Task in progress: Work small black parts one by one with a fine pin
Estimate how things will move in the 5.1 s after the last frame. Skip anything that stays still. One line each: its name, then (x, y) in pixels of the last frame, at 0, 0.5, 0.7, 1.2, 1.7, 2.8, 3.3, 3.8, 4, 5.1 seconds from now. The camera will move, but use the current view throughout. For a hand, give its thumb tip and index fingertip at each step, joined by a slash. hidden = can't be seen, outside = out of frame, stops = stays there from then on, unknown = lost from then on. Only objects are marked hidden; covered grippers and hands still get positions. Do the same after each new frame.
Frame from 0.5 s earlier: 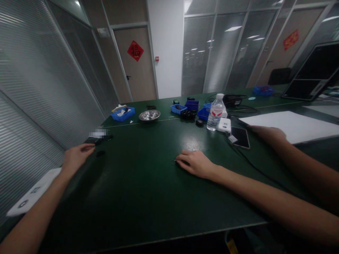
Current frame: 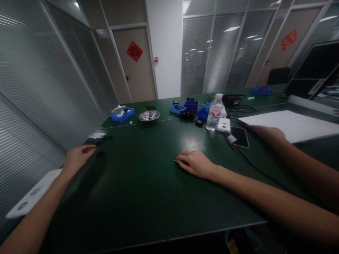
left hand: (95, 150)/(95, 147) (100, 152)/(99, 150) (101, 152)/(100, 151) (100, 153)/(100, 152) (101, 153)/(99, 153) (105, 150)/(102, 147) (105, 148)/(104, 143) (104, 146)/(103, 144) (103, 146)/(103, 143) (104, 149)/(103, 147)

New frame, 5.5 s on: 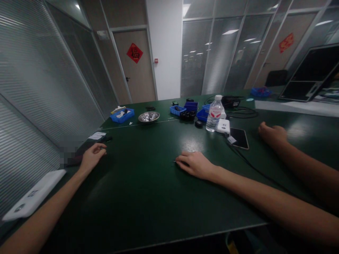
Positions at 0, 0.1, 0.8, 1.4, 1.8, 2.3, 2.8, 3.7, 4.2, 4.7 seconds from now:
fine metal pin: (175, 162) (175, 162) (176, 162) (175, 161) (175, 163) (173, 167) (172, 167) stops
small black part: (100, 150) (100, 149) (110, 149) (166, 166) (165, 165) (165, 167) (165, 167) (167, 168) stops
left hand: (106, 150)/(105, 148) (105, 150)/(106, 146) (114, 149)/(116, 145) (166, 167)/(171, 167) (165, 169)/(169, 164) (167, 170)/(169, 168) (167, 171)/(171, 167) (166, 172)/(171, 168) (167, 174)/(171, 169) (167, 175)/(172, 170)
right hand: (179, 164)/(176, 162) (179, 164)/(176, 162) (179, 164)/(176, 162) (179, 164)/(177, 162) (179, 167)/(178, 164) (178, 170)/(177, 166) (178, 170)/(176, 167) (178, 171)/(177, 170) stops

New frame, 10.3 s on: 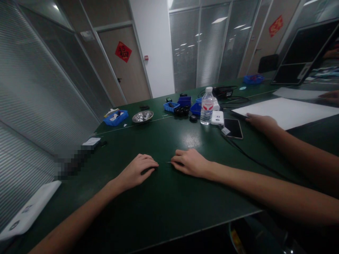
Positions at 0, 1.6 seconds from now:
small black part: (156, 168) (87, 160)
left hand: (152, 170)/(159, 167) (91, 159)/(92, 158)

